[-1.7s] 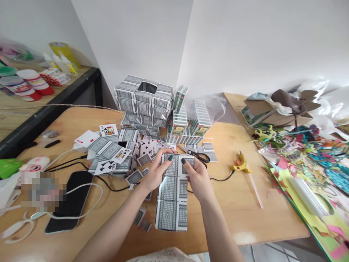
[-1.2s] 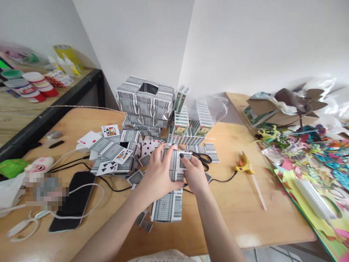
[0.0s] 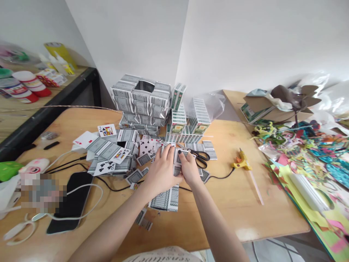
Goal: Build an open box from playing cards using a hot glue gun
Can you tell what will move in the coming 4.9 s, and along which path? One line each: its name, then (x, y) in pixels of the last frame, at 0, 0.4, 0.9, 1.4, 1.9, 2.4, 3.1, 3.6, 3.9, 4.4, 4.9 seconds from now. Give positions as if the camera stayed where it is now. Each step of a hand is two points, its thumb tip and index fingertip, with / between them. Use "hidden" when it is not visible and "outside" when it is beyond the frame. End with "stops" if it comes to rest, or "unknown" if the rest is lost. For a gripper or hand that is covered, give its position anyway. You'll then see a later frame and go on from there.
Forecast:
open box made of playing cards: (166, 181) (166, 181) (168, 181) (167, 180) (167, 180) (169, 181) (186, 176) (180, 173) (178, 173) (163, 180) (161, 181)
left hand: (179, 174)/(177, 149) (179, 173)/(178, 149) (181, 173)/(179, 151) (180, 172)/(178, 149) (178, 173)/(177, 149) (178, 170)/(178, 146) (165, 169)/(159, 153) (162, 159)/(161, 144) (161, 156)/(165, 147) (157, 153)/(159, 146) (157, 152)/(157, 155)
right hand: (180, 153)/(178, 154) (179, 154)/(178, 156) (179, 154)/(178, 157) (178, 153)/(177, 155) (178, 154)/(177, 156) (178, 153)/(178, 152) (161, 161)/(161, 160) (195, 153)/(194, 148) (187, 162)/(188, 146) (183, 165)/(186, 157) (183, 160)/(182, 155)

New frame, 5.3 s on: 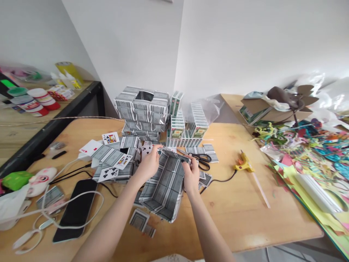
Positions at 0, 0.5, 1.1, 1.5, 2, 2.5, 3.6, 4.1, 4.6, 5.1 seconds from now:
open box made of playing cards: (164, 185) (164, 187) (164, 186) (166, 187) (168, 186) (173, 186) (166, 179) (167, 180) (168, 183) (172, 183)
left hand: (158, 155)/(162, 147) (159, 153)/(162, 151) (158, 155)/(161, 153) (160, 158)/(163, 153) (165, 158)/(166, 150) (165, 153)/(172, 153) (167, 161)/(164, 149) (169, 161)/(166, 150) (170, 162)/(170, 148) (178, 164)/(181, 165)

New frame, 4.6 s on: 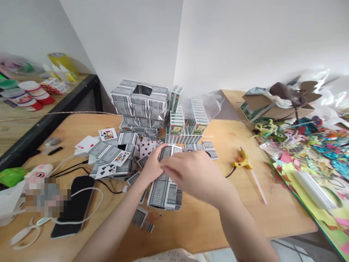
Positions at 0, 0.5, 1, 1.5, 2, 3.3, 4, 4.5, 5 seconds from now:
open box made of playing cards: (166, 180) (170, 180) (172, 180) (173, 181) (173, 181) (174, 181) (173, 181) (162, 181) (174, 175)
left hand: (168, 159)/(168, 145) (177, 161)/(179, 162) (178, 161)/(181, 149) (180, 162)/(183, 162) (179, 162)/(183, 151) (178, 163)/(182, 149) (177, 163)/(183, 149) (168, 164)/(170, 144) (159, 161)/(163, 146)
right hand: (172, 162)/(175, 167) (181, 155)/(179, 155) (184, 156)/(183, 159) (183, 156)/(182, 156) (183, 156)/(183, 157) (185, 157)/(184, 155) (183, 157)/(182, 154) (186, 151)/(184, 151) (187, 157)/(192, 145)

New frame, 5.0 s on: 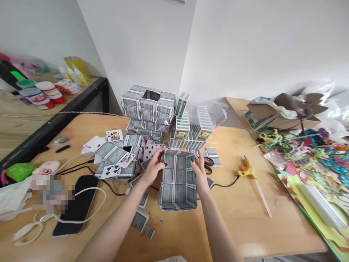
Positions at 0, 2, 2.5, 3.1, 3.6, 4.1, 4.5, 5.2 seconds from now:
open box made of playing cards: (178, 180) (171, 178) stops
yellow hot glue gun: (247, 170) (245, 167) (239, 168) (204, 161) (194, 156) (195, 155) (197, 154) (234, 174)
left hand: (163, 165)/(167, 150) (175, 157)/(182, 150) (181, 153)/(184, 153) (172, 157)/(172, 161) stops
right hand: (191, 162)/(196, 150) (239, 170)/(245, 171) (233, 170)/(233, 168) (199, 165)/(197, 164) (192, 161)/(192, 160) unknown

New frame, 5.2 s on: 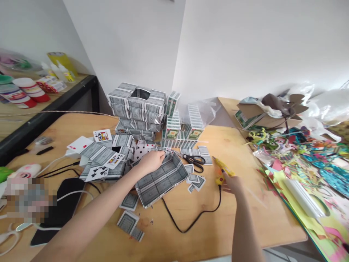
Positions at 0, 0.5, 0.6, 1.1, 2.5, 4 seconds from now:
left hand: (164, 157)/(163, 161) (166, 156)/(166, 160) (165, 157)/(165, 161) (166, 156)/(168, 160) (168, 158)/(169, 158) (152, 161)/(153, 162)
right hand: (222, 170)/(224, 179) (177, 159)/(171, 155) (178, 159)/(171, 155) (177, 160)/(171, 156) (177, 160)/(173, 158) (179, 162)/(176, 156)

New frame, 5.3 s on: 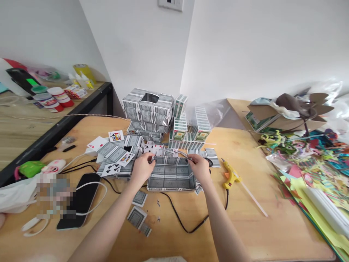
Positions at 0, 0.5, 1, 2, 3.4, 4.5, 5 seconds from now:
open box made of playing cards: (171, 173) (171, 174) (172, 175) (175, 180) stops
yellow hot glue gun: (231, 175) (231, 175) (213, 167) (174, 151) (173, 151) (180, 147) (222, 161)
left hand: (154, 161)/(155, 156) (156, 155)/(158, 154) (152, 168)/(151, 156) (153, 168)/(158, 161) (154, 168)/(158, 161) (154, 168)/(158, 162) (155, 166)/(158, 158)
right hand: (189, 160)/(187, 157) (234, 181)/(233, 189) unknown

